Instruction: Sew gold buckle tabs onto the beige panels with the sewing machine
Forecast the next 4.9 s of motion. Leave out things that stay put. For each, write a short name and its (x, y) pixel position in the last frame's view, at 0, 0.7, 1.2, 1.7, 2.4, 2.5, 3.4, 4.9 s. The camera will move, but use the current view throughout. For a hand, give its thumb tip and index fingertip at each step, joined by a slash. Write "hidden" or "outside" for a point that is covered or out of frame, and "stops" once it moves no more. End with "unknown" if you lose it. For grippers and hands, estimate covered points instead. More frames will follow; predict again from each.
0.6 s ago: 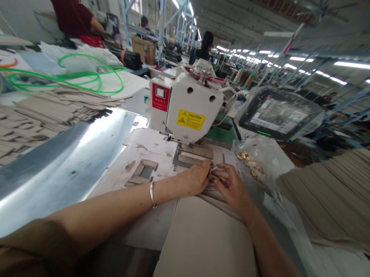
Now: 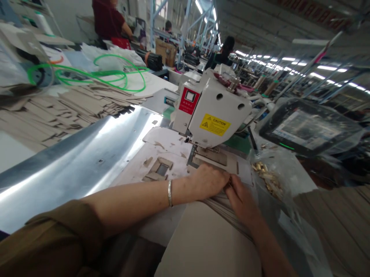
narrow beige strip: (225, 171) (219, 163) (216, 163) (217, 165) (218, 163) (219, 163) (217, 165) (207, 160)
left hand: (222, 179)/(222, 179) (217, 183)/(214, 163) (215, 180)/(211, 161) (215, 178)/(211, 162) (214, 177)/(211, 162) (214, 177)/(211, 162) (217, 179)/(219, 166) (198, 173)/(195, 162)
right hand: (227, 184)/(223, 182) (221, 162)/(228, 166) (218, 162)/(224, 166) (221, 167)/(230, 174) (228, 164)/(230, 164) unknown

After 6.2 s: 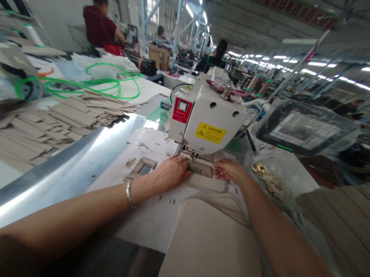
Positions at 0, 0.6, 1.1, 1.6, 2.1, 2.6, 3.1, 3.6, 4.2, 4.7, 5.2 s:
beige rounded panel: (210, 178) (226, 181) (227, 183) outside hidden hidden hidden hidden hidden hidden hidden
beige rounded panel: (208, 243) (208, 243) (208, 243) outside (211, 264) (277, 228) (229, 179) (224, 180) (221, 183) stops
gold buckle: (211, 166) (228, 171) (236, 173) hidden hidden hidden hidden hidden hidden hidden hidden
narrow beige strip: (202, 161) (210, 165) (213, 165) hidden hidden hidden hidden hidden hidden hidden hidden
left hand: (191, 171)/(188, 168) (212, 194)/(205, 190) (227, 229)/(226, 231) (225, 229)/(226, 237) (212, 215)/(217, 217) (225, 245)/(225, 232) (212, 218)/(205, 195) (213, 216)/(198, 197) (209, 214)/(203, 199) (211, 214)/(202, 197) (212, 212)/(205, 198)

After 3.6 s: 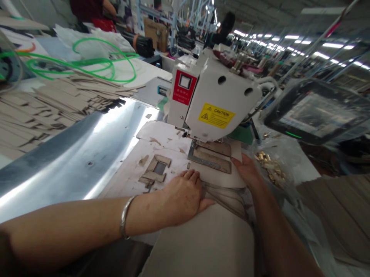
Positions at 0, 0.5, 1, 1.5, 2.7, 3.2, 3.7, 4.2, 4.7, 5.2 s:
beige rounded panel: (225, 168) (223, 172) (223, 172) (222, 172) (216, 170) stops
gold buckle: hidden hidden hidden hidden hidden hidden (237, 165) (232, 171) (229, 162) hidden
narrow beige strip: hidden hidden hidden hidden hidden hidden (65, 104) (197, 165) (211, 155) (193, 160)
left hand: (215, 203)/(199, 185) (212, 201)/(204, 186) (213, 201)/(203, 185) (214, 199)/(206, 185) (163, 162)/(158, 161) unknown
right hand: (231, 158)/(228, 154) (240, 202)/(230, 186) (237, 198)/(229, 185) (239, 197)/(232, 187) unknown

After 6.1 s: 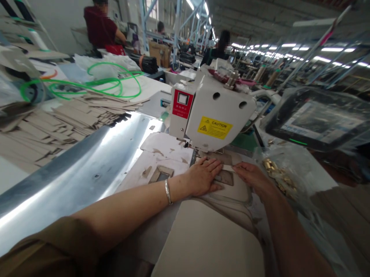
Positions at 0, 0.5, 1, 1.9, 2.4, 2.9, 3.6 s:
narrow beige strip: (227, 168) (227, 168) (226, 168) (226, 168) (222, 167) (218, 167) (217, 166)
left hand: (222, 187)/(223, 166) (223, 186)/(222, 166) (223, 186)/(223, 166) (223, 185)/(223, 165) (227, 186)/(231, 171) (210, 182)/(205, 167) (202, 174)/(202, 170)

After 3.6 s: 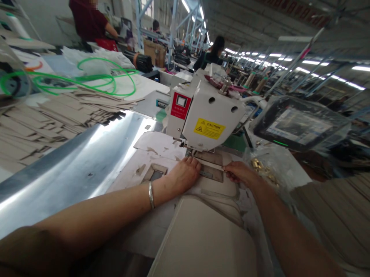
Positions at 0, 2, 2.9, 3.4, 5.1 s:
beige rounded panel: (220, 182) (219, 177) (229, 179) hidden hidden
beige rounded panel: (208, 239) (208, 239) (208, 239) outside hidden
left hand: (197, 172)/(197, 169) (194, 172)/(195, 171) (214, 222)/(214, 204) (216, 217)/(222, 215) (218, 217)/(201, 193)
right hand: (223, 168)/(226, 171) (224, 166)/(225, 168) (239, 169)/(242, 174) unknown

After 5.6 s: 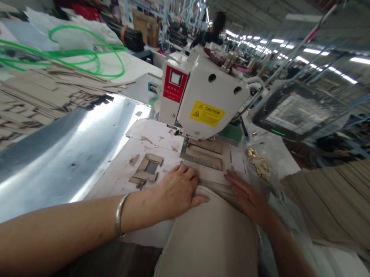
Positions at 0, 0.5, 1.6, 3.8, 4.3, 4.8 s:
left hand: (207, 200)/(195, 184) (207, 199)/(195, 185) (211, 200)/(198, 185) (185, 188)/(176, 178) unknown
right hand: (231, 184)/(225, 173) (231, 192)/(225, 186) (229, 192)/(221, 180) unknown

